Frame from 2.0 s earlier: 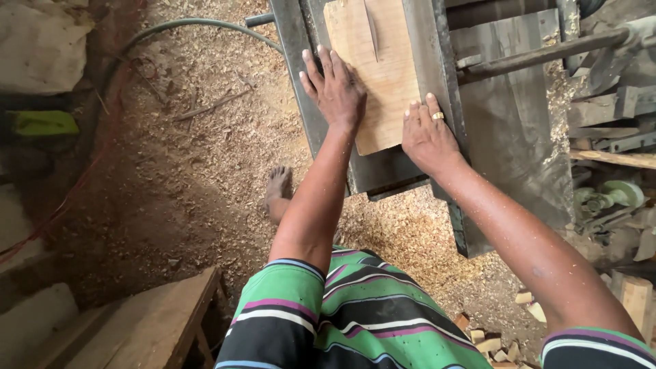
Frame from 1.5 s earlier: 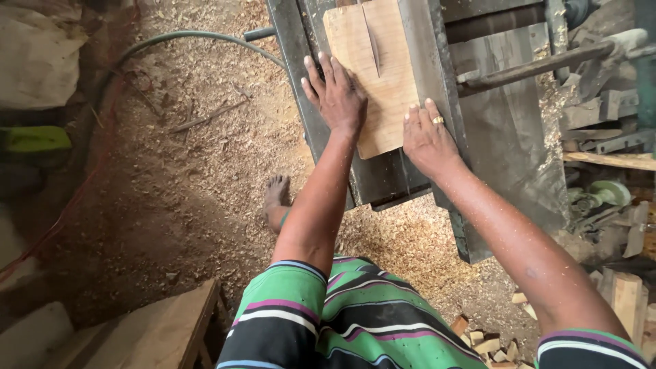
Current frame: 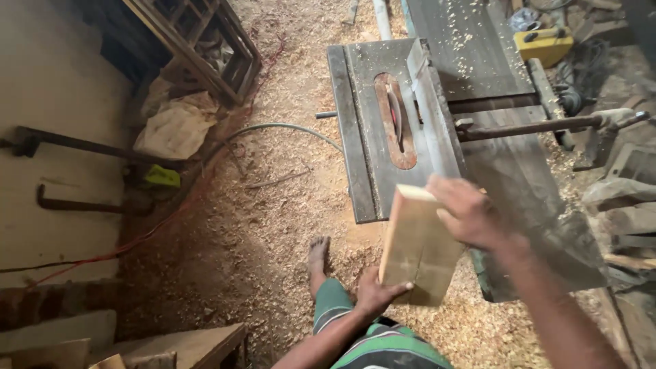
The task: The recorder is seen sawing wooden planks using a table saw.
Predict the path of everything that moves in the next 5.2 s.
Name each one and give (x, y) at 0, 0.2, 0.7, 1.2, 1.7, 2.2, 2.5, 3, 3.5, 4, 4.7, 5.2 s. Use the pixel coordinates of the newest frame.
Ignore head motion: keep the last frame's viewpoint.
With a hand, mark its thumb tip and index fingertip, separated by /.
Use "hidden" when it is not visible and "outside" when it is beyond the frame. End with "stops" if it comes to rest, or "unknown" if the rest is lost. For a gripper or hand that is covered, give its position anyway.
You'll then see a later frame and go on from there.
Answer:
pale wooden plank: (420, 248) (415, 222) (417, 218) (397, 183) (398, 174) (398, 172) (398, 168) (397, 165) (397, 164) (400, 196) (386, 209) (413, 209)
narrow pale wood strip: hidden hidden hidden hidden hidden hidden hidden hidden hidden hidden (442, 262) outside
left hand: (412, 284)/(400, 271) (417, 254)/(409, 264) (402, 239)/(388, 245) (386, 191)/(364, 177) (385, 182)/(365, 168) (386, 178)/(366, 163) (385, 174)/(366, 160) (385, 172)/(366, 157) (386, 170)/(367, 155) (390, 203)/(369, 187) (388, 220)/(368, 203) (413, 216)/(405, 221)
right hand: (448, 227)/(427, 205) (431, 253)/(424, 220) (442, 264)/(432, 226) (425, 222)/(419, 205) (424, 219)/(417, 197) (427, 214)/(417, 192) (427, 212)/(417, 189) (424, 212)/(415, 186) (424, 209)/(415, 184) (428, 246)/(422, 219) (462, 310)/(474, 288) outside

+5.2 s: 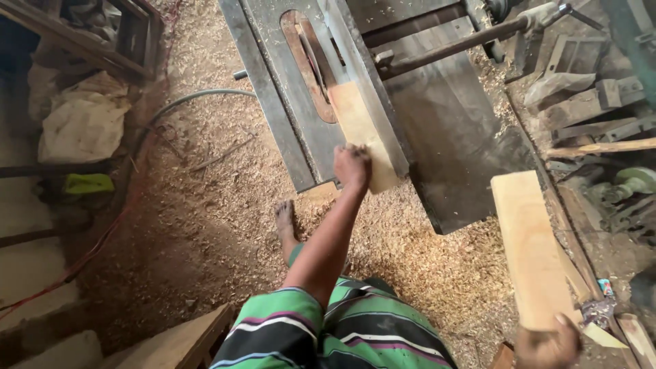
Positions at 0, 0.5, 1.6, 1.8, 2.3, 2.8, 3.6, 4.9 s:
pale wooden plank: (362, 136) (364, 118) (309, 225) (242, 309) outside outside outside outside
narrow pale wood strip: (533, 254) (477, 195) (309, 267) (269, 294) outside outside outside outside
left hand: (363, 143)/(357, 151) (366, 130)/(359, 139) (306, 296)/(315, 291) (267, 330)/(274, 325) outside outside outside outside
right hand: (530, 313)/(555, 313) (485, 239)/(481, 234) (343, 333)/(341, 278) (304, 368)/(300, 313) outside outside outside outside

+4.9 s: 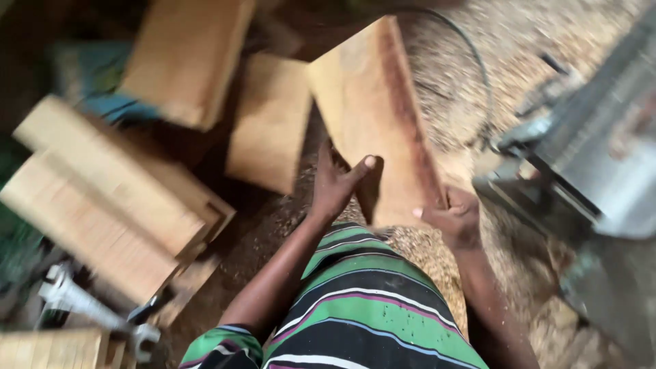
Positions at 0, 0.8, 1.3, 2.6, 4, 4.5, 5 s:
wide plank with reddish bark edges: (377, 125) (534, 204) (576, 209) (542, 201) (586, 199) (573, 201) (562, 181)
left hand: (373, 162)/(333, 135) (548, 176)/(533, 181) (567, 178)/(566, 153) (554, 169)/(528, 165) (599, 169)/(591, 156) (588, 174)/(577, 166) (574, 153)/(570, 139)
right hand: (419, 209)/(425, 205) (556, 280)/(530, 263) (583, 273)/(606, 274) (523, 264)/(513, 263) (563, 248)/(549, 246) (548, 246)/(531, 248) (543, 232)/(524, 228)

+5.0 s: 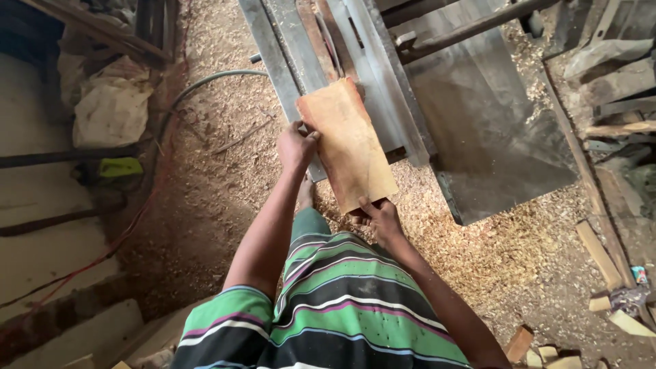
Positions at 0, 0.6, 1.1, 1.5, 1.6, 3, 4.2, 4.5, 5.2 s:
wide plank with reddish bark edges: (346, 146) (346, 137) (347, 138) (346, 145) (345, 154) (225, 319) (73, 344) stops
wide orange-tinted plank: (118, 366) (118, 366) (118, 366) hidden hidden outside outside (199, 306) (313, 150)
left hand: (318, 134)/(309, 128) (317, 128)/(304, 116) (318, 127)/(306, 116) (316, 134)/(309, 132) (316, 142)/(308, 142) (97, 359)/outside (174, 314)/(196, 287) (231, 260)/(255, 247) (323, 145)/(303, 130)
right hand: (363, 198)/(360, 202) (361, 193)/(358, 200) (361, 193)/(358, 194) (356, 204)/(355, 213) (357, 213)/(355, 224) (269, 303)/(273, 294) (231, 353)/(234, 359) (301, 284)/(300, 273) (382, 230)/(384, 218)

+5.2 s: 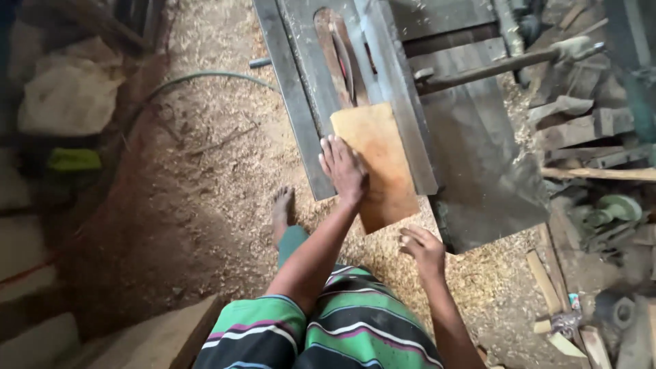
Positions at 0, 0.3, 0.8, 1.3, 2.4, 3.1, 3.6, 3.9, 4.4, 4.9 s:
wide orange-tinted plank: (376, 166) (375, 153) (372, 135) (372, 134) (372, 125) (370, 115) (365, 109) (364, 106) (368, 124) (371, 200)
left hand: (355, 152)/(335, 137) (350, 143)/(335, 127) (346, 125)/(331, 112) (348, 122)/(333, 110) (346, 109)/(333, 96) (346, 100)/(334, 87) (343, 96)/(330, 81) (343, 92)/(328, 77) (347, 112)/(333, 96) (345, 190)/(335, 178)
right hand: (410, 238)/(410, 226) (436, 214)/(433, 209) (421, 168)/(415, 161) (413, 167)/(411, 154) (408, 163)/(410, 152) (403, 152)/(404, 142) (399, 144)/(401, 138) (399, 141)/(400, 130) (402, 162)/(400, 142) (374, 257)/(393, 243)

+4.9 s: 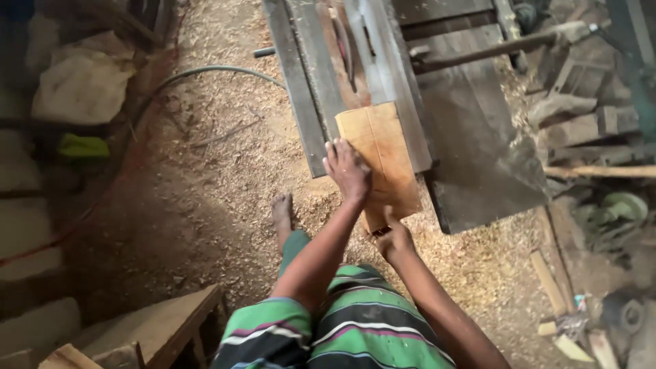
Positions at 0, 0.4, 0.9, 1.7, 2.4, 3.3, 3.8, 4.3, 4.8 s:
wide orange-tinted plank: (378, 164) (403, 201) (373, 178) (384, 120) (379, 112) (375, 102) (371, 95) (368, 87) (373, 128)
left hand: (354, 152)/(344, 140) (373, 188)/(359, 141) (367, 181)/(359, 194) (368, 130)/(343, 114) (366, 121)/(343, 107) (362, 113)/(337, 99) (359, 105)/(335, 91) (358, 97)/(334, 84) (360, 134)/(337, 120)
right hand: (377, 218)/(396, 209) (445, 233)/(448, 204) (401, 233)/(395, 232) (410, 171)/(405, 178) (408, 153)/(397, 129) (410, 150)/(392, 120) (405, 144)/(388, 113) (402, 132)/(385, 103) (400, 176)/(391, 150)

